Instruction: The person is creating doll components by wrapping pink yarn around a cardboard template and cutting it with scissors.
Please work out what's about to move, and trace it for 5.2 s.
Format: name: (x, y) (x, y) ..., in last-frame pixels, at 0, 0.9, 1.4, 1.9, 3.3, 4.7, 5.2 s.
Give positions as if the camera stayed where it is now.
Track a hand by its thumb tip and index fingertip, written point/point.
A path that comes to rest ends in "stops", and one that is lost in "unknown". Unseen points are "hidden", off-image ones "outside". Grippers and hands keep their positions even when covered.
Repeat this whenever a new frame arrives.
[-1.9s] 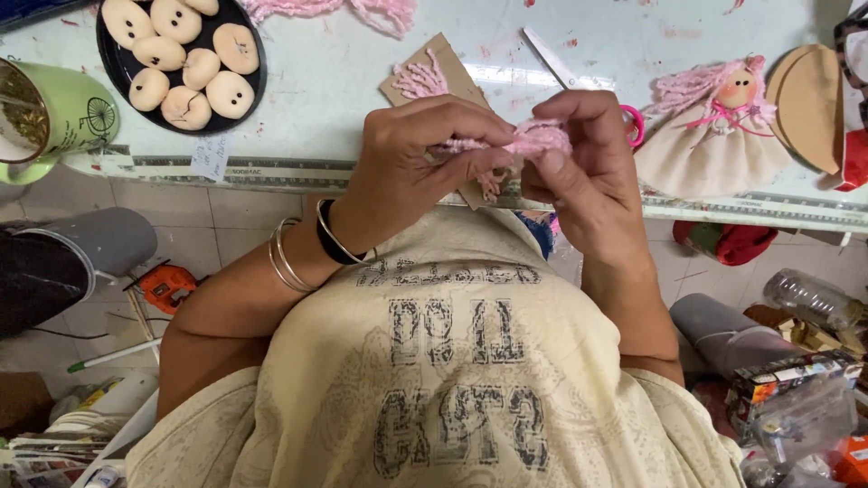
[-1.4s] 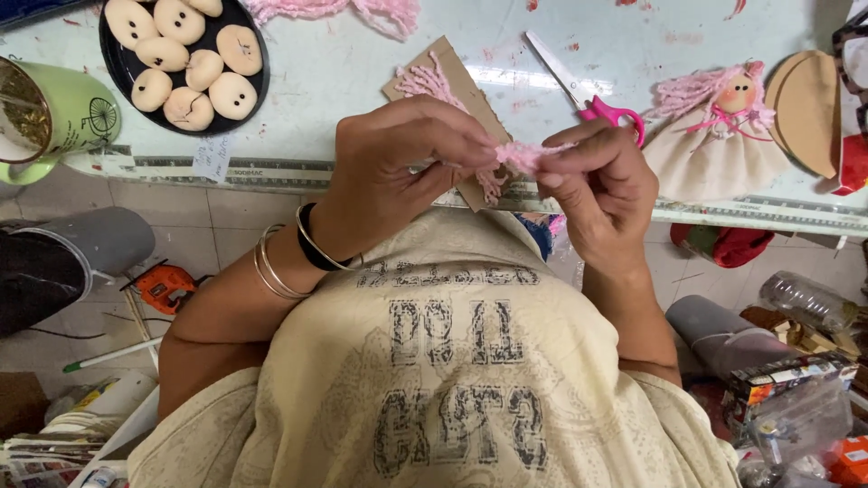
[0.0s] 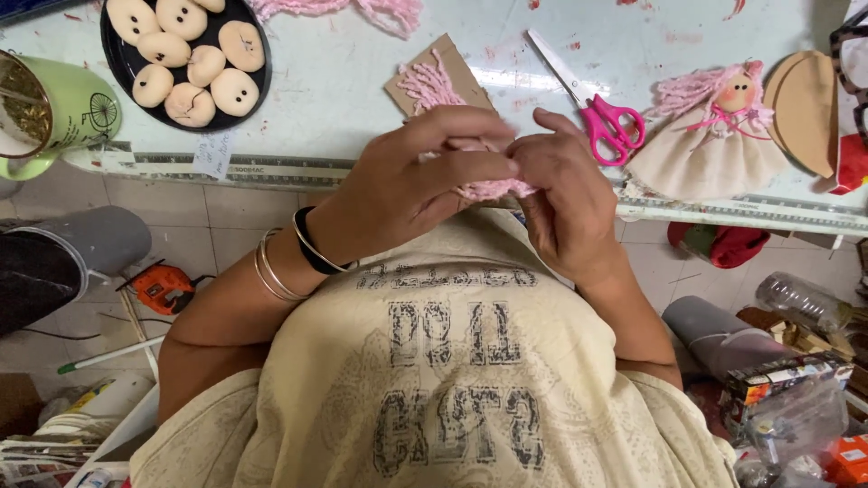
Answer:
pink yarn bundle: (494, 187) (452, 190) (473, 204) (433, 197) (372, 20) (386, 32) (386, 32)
left hand: (482, 172)/(515, 163) (444, 202)/(415, 193) (475, 231)/(412, 129) (393, 218)/(400, 185) (349, 31)/outside (333, 8)/outside (365, 32)/outside
right hand: (524, 180)/(513, 171) (464, 191)/(467, 176) (419, 220)/(424, 179) (457, 201)/(441, 198) (381, 8)/outside outside unknown

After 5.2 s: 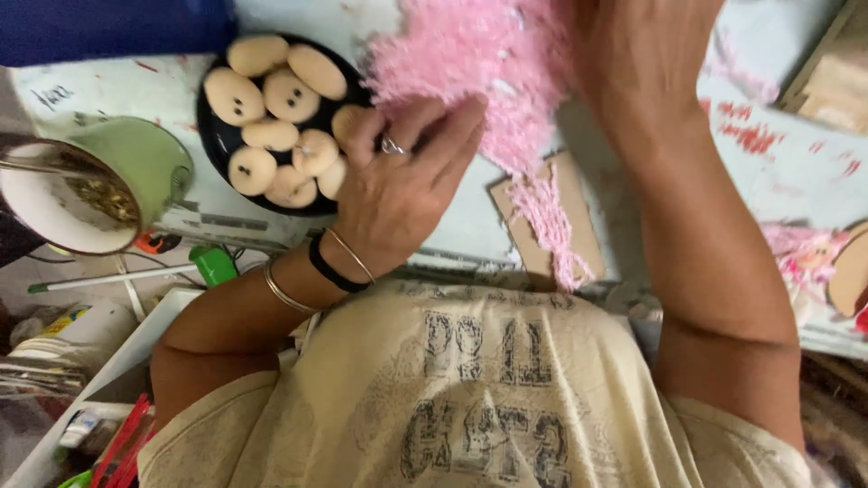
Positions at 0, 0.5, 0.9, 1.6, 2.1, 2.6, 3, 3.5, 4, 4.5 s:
pink yarn bundle: (549, 224) (549, 224) (571, 254) (507, 232) (500, 178) (489, 174) (509, 176) (529, 172) stops
cardboard template: (556, 228) (556, 228) (556, 228) (556, 228) (556, 228) (556, 228) (556, 228) (580, 240) (623, 263) (634, 253)
left hand: (482, 136)/(483, 109) (443, 122)/(484, 126) (568, 256)/(608, 235) (470, 219)/(461, 217) (456, 157)/(457, 172) (463, 138)/(465, 153) (483, 161)/(472, 172) (500, 155)/(502, 171) (539, 187)/(535, 182) (544, 272)/(547, 256)

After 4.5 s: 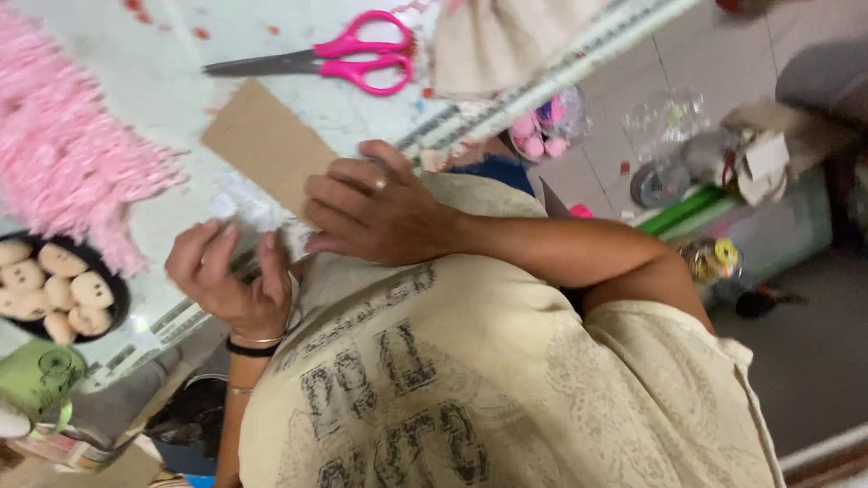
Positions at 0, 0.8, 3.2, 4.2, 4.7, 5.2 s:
cardboard template: (278, 152) (312, 184) stops
long pink yarn strand: hidden hidden (545, 179) (436, 265) (367, 340) (314, 321)
left hand: (266, 233)/(232, 225) (276, 222)/(264, 218) (487, 298)/(489, 274) (342, 340)/(344, 333) (353, 361)/(357, 349) (276, 359)/(284, 347)
right hand: (299, 241)/(313, 207) (491, 173)/(486, 183) (550, 219)/(530, 215) (542, 192)/(534, 181) (381, 342)/(353, 326) (350, 289)/(328, 278)

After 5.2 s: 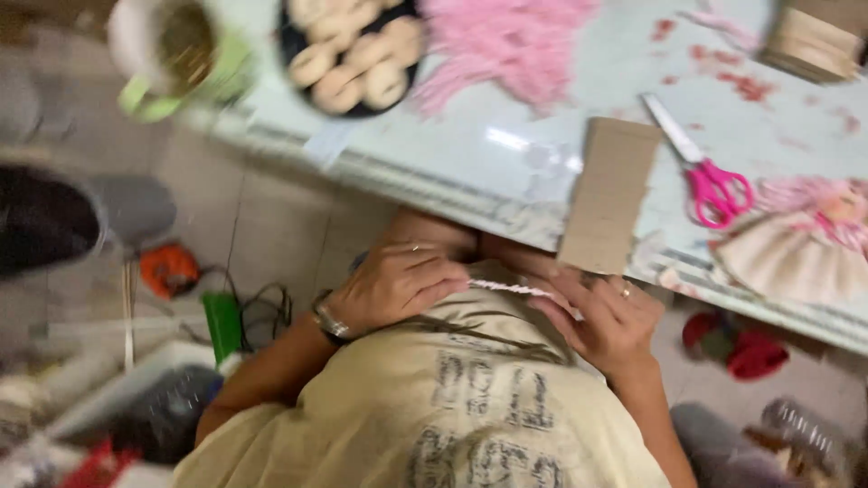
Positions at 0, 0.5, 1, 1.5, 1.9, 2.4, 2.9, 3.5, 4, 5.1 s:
cardboard template: (609, 195) (601, 207) (607, 154) (630, 133) (676, 176) (653, 134) (650, 131) (643, 166) (570, 217) (561, 272)
short pink yarn piece: (722, 27) (722, 27) (722, 27) (731, 16) (715, 169) (502, 146) (494, 114) (487, 129) (487, 129) hidden
long pink yarn strand: (513, 287) (580, 274) (550, 208) (558, 206) hidden hidden hidden (579, 215) (520, 262) (520, 326)
left hand: (462, 283)/(470, 280) (472, 144)/(486, 137) (554, 43)/(555, 38) outside/(687, 5) (710, 132)/(705, 118) (429, 128)/(408, 133) (407, 110)/(395, 129) (434, 129)/(413, 93) (513, 276)/(515, 253) (511, 328)/(522, 310)
right hand: (548, 293)/(558, 271) (582, 278)/(581, 246) (541, 237)/(575, 195) (559, 152)/(576, 136) (637, 178)/(699, 109) (562, 162)/(556, 162) (571, 159)/(604, 133) (567, 256)/(600, 215) (543, 281)/(535, 292) (543, 328)/(542, 322)

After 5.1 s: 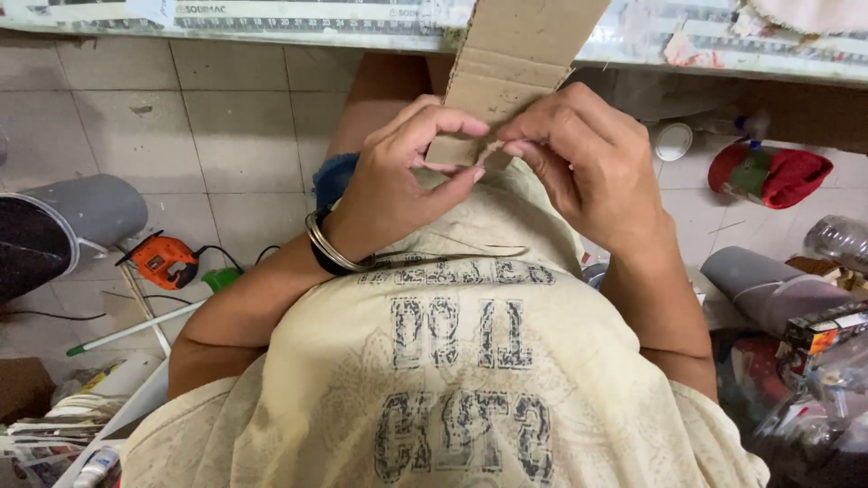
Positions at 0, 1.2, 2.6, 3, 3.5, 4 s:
cardboard template: (522, 54) (527, 122) (539, 63) (555, 112) (540, 136) (543, 149)
long pink yarn strand: (486, 152) (552, 127) (531, 111) (560, 141) (545, 166) (559, 187)
left hand: (481, 166)/(484, 132) (477, 205)/(452, 180) (485, 170)/(485, 153) (487, 199)/(492, 184) (473, 218)/(477, 203) (474, 221)/(479, 210)
right hand: (511, 137)/(510, 132) (639, 30)/(642, 31) (563, 222)/(563, 227) (560, 148)/(581, 134) (612, 176)/(621, 148) (708, 134)/(696, 121)

